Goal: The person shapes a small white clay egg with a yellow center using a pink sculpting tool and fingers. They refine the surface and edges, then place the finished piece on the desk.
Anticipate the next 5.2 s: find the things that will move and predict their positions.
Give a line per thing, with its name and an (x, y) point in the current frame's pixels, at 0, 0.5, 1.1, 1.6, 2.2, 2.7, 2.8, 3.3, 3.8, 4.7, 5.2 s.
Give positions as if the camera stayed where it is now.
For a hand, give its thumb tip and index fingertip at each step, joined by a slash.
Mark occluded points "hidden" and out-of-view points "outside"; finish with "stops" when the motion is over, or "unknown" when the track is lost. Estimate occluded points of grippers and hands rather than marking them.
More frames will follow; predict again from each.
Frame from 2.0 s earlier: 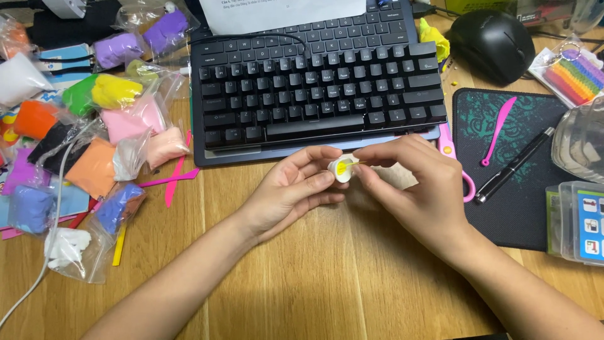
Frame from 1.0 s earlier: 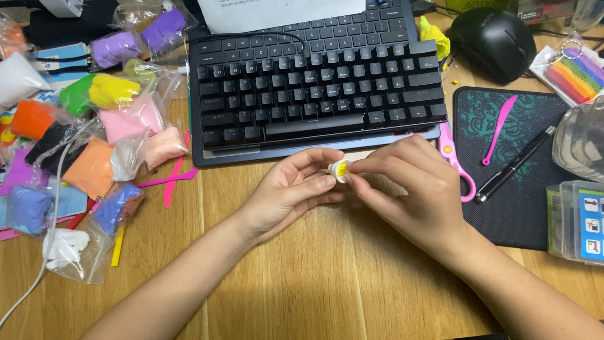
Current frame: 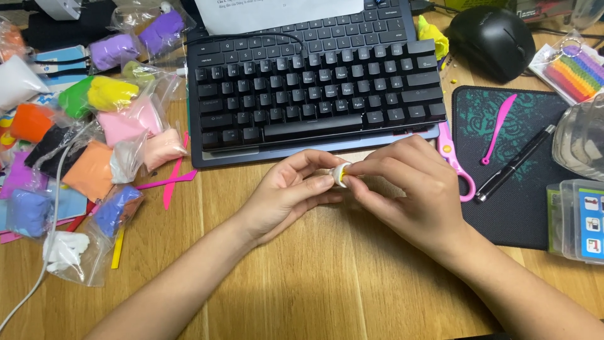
left hand: (331, 181)/(338, 166) (328, 177)/(340, 166) (331, 182)/(339, 166) (330, 177)/(339, 167) (331, 181)/(337, 165) (329, 179)/(333, 162) (329, 179)/(333, 161) (329, 182)/(331, 161) (328, 177)/(331, 161) (326, 182)/(324, 157) (326, 177)/(325, 157)

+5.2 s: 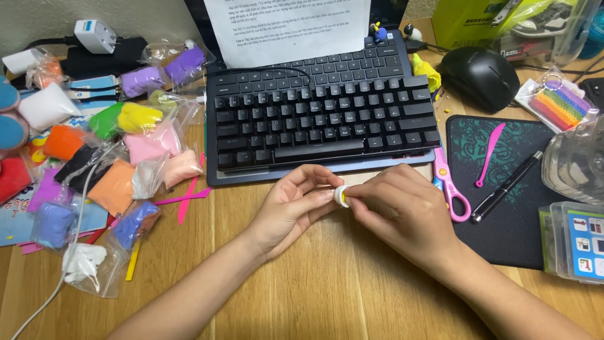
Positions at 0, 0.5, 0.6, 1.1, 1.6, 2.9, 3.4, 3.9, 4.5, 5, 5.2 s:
right hand: (351, 197)/(350, 194) (351, 196)/(349, 194) (352, 195)/(350, 193) (354, 196)/(350, 196) (360, 195)/(356, 189) (353, 197)/(348, 177) (350, 195)/(350, 186) stops

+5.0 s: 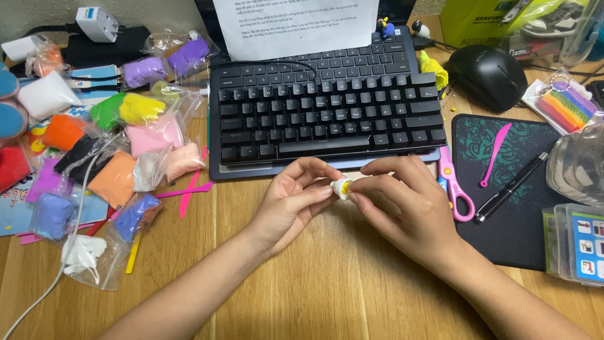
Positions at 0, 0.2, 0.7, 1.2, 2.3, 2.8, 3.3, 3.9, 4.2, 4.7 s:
left hand: (330, 190)/(326, 172) (328, 186)/(325, 171) (329, 190)/(324, 171) (329, 194)/(323, 170) (327, 193)/(321, 167) (330, 195)/(324, 168) (331, 180)/(342, 173) (337, 186)/(350, 177) (336, 185)/(355, 177) (333, 182)/(349, 176)
right hand: (356, 194)/(354, 187) (355, 195)/(353, 187) (354, 196)/(352, 188) (354, 196)/(353, 189) (350, 204)/(365, 160) (345, 205)/(369, 155) (354, 200)/(373, 171) (354, 200)/(368, 176) (354, 202)/(367, 178) (359, 199)/(367, 174)

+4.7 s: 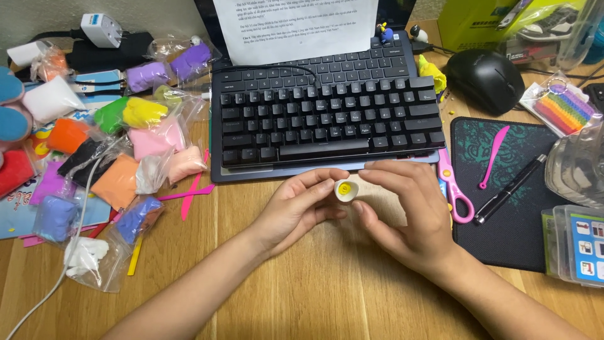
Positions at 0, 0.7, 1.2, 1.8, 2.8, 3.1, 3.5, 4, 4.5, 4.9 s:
small white clay egg with yellow center: (346, 190) (348, 193) (350, 195) (347, 194) (346, 190) (340, 181) (337, 186) (336, 182) stops
left hand: (332, 185)/(348, 178) (334, 187)/(350, 180) (338, 189)/(352, 184) (336, 186)/(351, 183) (334, 184)/(349, 181) (326, 177)/(341, 172) (327, 176)/(341, 174) (324, 173)/(340, 173) (324, 173)/(337, 170) (322, 173)/(336, 168)
right hand: (358, 201)/(366, 176) (358, 197)/(358, 194) (358, 195)/(362, 188) (364, 196)/(357, 192) (363, 198)/(350, 192) (371, 191)/(367, 179) (341, 201)/(338, 184) (342, 196)/(344, 175) (341, 198)/(341, 173) (346, 198)/(349, 170)

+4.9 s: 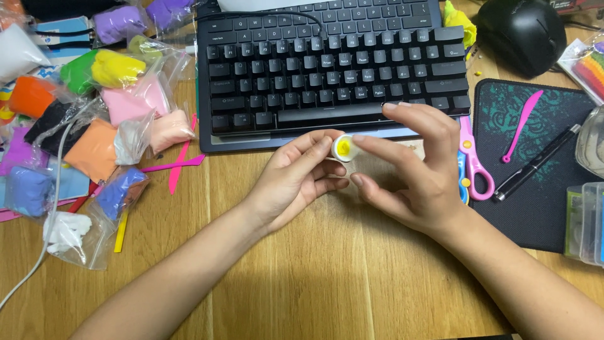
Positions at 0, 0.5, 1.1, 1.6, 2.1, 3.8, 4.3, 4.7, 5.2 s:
small white clay egg with yellow center: (344, 148) (344, 149) (346, 150) (346, 150) (344, 148) (337, 150) (341, 170) (340, 170) (333, 170)
left hand: (327, 143)/(343, 137) (328, 144)/(344, 138) (329, 144)/(344, 139) (330, 145)/(342, 137) (328, 144)/(342, 136) (320, 153)/(338, 131) (345, 195)/(340, 153) (344, 187)/(334, 151) (336, 184)/(334, 141)

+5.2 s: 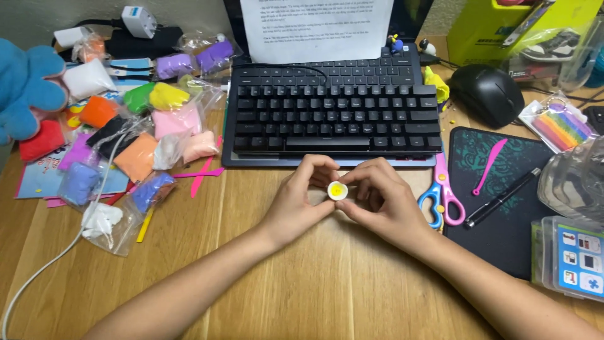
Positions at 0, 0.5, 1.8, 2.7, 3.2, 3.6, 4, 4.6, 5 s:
right hand: (339, 204)/(342, 179) (348, 199)/(352, 176) (354, 194)/(352, 181) (356, 194)/(352, 179) (352, 196)/(353, 180) (354, 197)/(353, 179) (352, 198)/(353, 178) (353, 198)/(353, 184) (351, 195)/(352, 189)

